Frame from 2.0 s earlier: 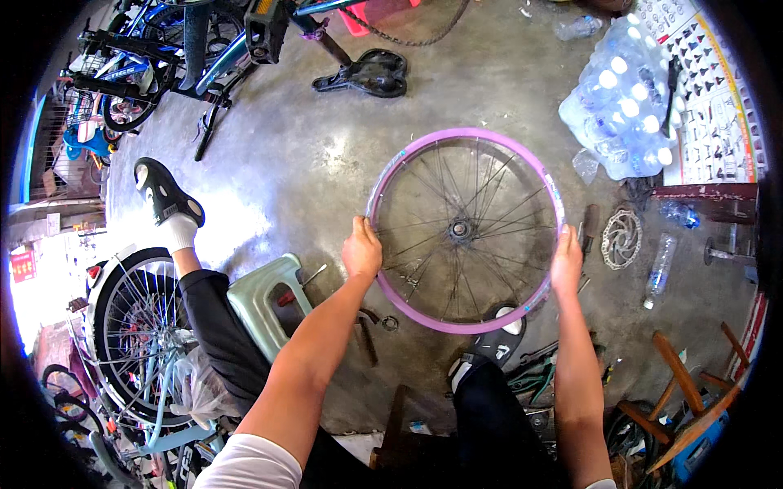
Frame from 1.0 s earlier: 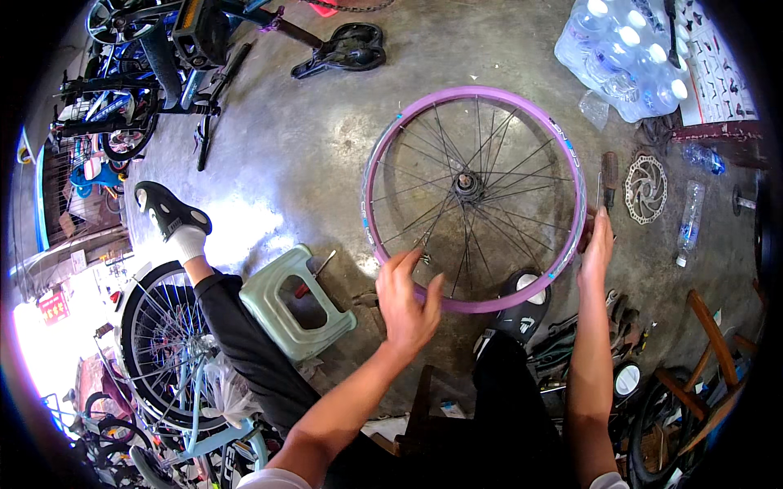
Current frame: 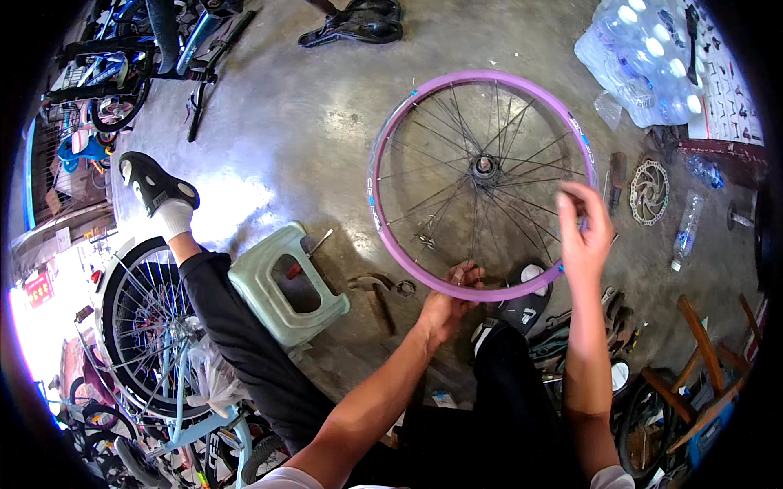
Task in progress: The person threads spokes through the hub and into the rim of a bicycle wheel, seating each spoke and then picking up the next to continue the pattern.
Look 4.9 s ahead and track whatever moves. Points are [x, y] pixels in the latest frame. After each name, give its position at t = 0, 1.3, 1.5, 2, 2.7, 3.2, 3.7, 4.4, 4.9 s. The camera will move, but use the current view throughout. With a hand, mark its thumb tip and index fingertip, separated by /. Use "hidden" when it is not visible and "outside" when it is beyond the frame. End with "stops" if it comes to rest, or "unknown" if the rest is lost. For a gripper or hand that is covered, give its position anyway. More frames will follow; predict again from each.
pink-rimmed bicycle wheel with spokes: [485, 183] [483, 184] [482, 184] [483, 183] [480, 189] [477, 192] [473, 194] [466, 190] [433, 142]
left hand: [460, 271]/[471, 266] [470, 287]/[472, 265] [428, 296]/[423, 273] [389, 262]/[350, 222] [398, 257]/[354, 216] [398, 258]/[354, 216] [399, 258]/[354, 215] stops
right hand: [565, 198]/[568, 189] [586, 266]/[566, 254] [587, 267]/[565, 254] [593, 273]/[575, 264] [490, 177]/[503, 155] [458, 257]/[469, 232] [431, 308]/[428, 281] [447, 283]/[439, 260] [468, 204]/[470, 144]

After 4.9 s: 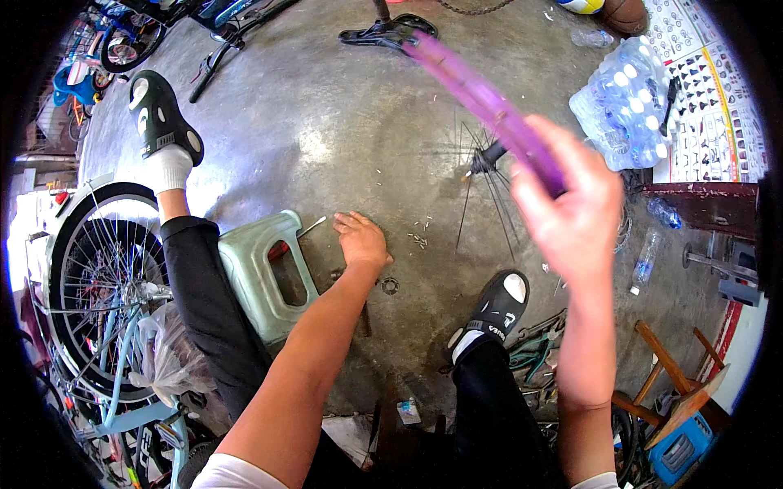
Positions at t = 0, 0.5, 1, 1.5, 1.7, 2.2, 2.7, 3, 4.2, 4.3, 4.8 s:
pink-rimmed bicycle wheel with spokes: [487, 128] [497, 154] [485, 166] [481, 167] [483, 167] [484, 168] [482, 168] [480, 171] [483, 182] stops
right hand: [520, 168]/[527, 127] [599, 166]/[591, 153] [564, 201]/[556, 198] [558, 236]/[558, 232] [548, 240]/[542, 237] [550, 241]/[540, 242] [541, 241]/[535, 241] [550, 248]/[537, 247] [574, 205]/[564, 210] [573, 205]/[564, 209] [562, 237]/[561, 241]

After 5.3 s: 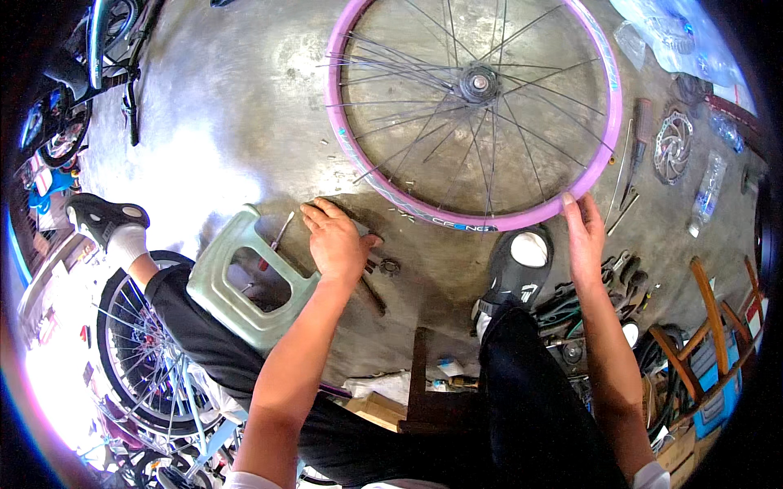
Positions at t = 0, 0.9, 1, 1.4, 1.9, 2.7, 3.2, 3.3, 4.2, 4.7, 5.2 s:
pink-rimmed bicycle wheel with spokes: [475, 92] [470, 94] [469, 93] [470, 95] [474, 95] [476, 88] [478, 101] [477, 108] [479, 107] [483, 120] [488, 122]
left hand: [371, 241]/[315, 200] [371, 242]/[314, 200] [371, 242]/[315, 201] [372, 242]/[315, 202] [374, 242]/[315, 201] [376, 234]/[315, 194] [379, 225]/[316, 186] [382, 225]/[317, 187] [357, 226]/[332, 207] [469, 179]/[455, 150] [492, 214]/[480, 179]
right hand: [569, 195]/[565, 192] [573, 186]/[561, 200] [574, 185]/[560, 201] [585, 180]/[569, 194] [578, 186]/[568, 203] [585, 189]/[566, 185] [589, 204]/[567, 198] [585, 214]/[563, 205] [567, 223]/[548, 220] [586, 213]/[590, 198] [605, 103]/[612, 74]

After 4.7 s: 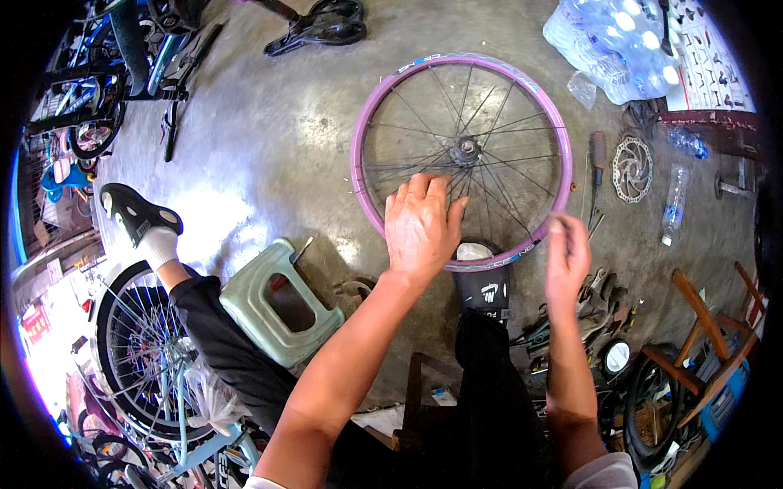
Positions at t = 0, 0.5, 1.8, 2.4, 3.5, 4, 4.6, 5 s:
left hand: [453, 202]/[443, 180] [472, 229]/[462, 202] [457, 111]/[452, 113] [435, 203]/[431, 193] [500, 255]/[504, 244] [503, 213]/[505, 209] [520, 206]/[525, 195] [415, 195]/[430, 186]
right hand: [548, 225]/[551, 215] [548, 137]/[549, 114] [556, 202]/[549, 180] [507, 176]/[514, 165] [486, 202]/[492, 185] [538, 181]/[547, 169] [545, 146]/[540, 134] [537, 111]/[538, 92]

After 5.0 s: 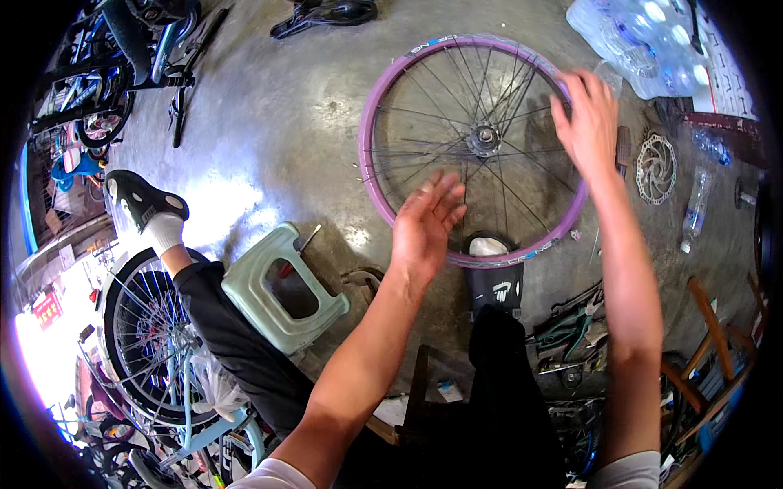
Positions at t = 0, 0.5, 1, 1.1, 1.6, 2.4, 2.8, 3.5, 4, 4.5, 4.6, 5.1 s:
left hand: [425, 184]/[442, 174] [401, 148]/[439, 144] [393, 168]/[418, 151] [390, 184]/[416, 163] [423, 215]/[420, 207] [457, 183]/[445, 181] [461, 183]/[450, 183] [453, 183]/[446, 184] [420, 151]/[416, 140] [448, 193]/[446, 189] [451, 190]/[453, 191] [457, 183]/[462, 188]
right hand: [560, 99]/[561, 78] [505, 198]/[508, 183] [474, 191]/[471, 175] [469, 186]/[463, 168] [467, 167]/[457, 159] [468, 171]/[465, 170] [469, 172]/[464, 174] [477, 165]/[474, 171] [462, 170]/[466, 170] [469, 180]/[469, 177] [470, 187]/[467, 183] [480, 204]/[466, 202]

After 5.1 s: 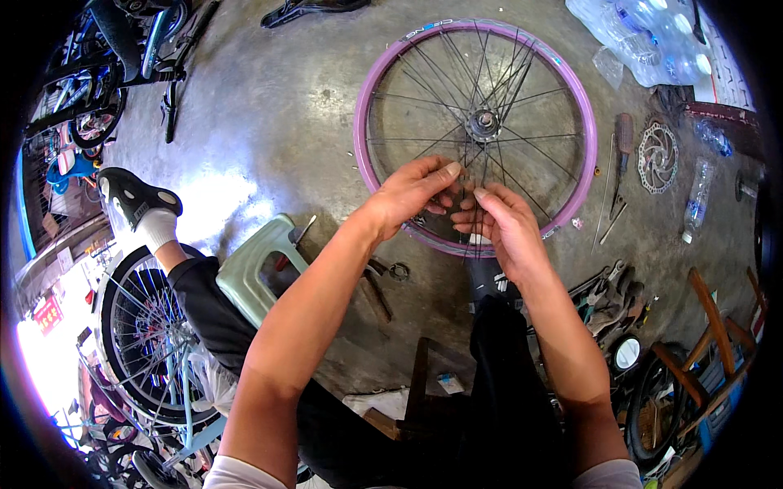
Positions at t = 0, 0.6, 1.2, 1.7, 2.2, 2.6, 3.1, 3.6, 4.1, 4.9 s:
left hand: [457, 169]/[462, 175] [464, 169]/[459, 167] [462, 173]/[464, 173] [454, 178]/[451, 177] [439, 166]/[429, 160] [439, 169]/[431, 164] [430, 161]/[422, 154] [437, 171]/[429, 165] [459, 191]/[454, 197] [461, 217]/[462, 214]
right hand: [482, 191]/[466, 190] [471, 195]/[457, 199] [471, 191]/[468, 192] [463, 192]/[462, 186] [454, 173]/[449, 166] [455, 164]/[448, 166] [447, 150]/[439, 153] [446, 147]/[434, 147] [482, 202]/[466, 196] [535, 211]/[521, 205]

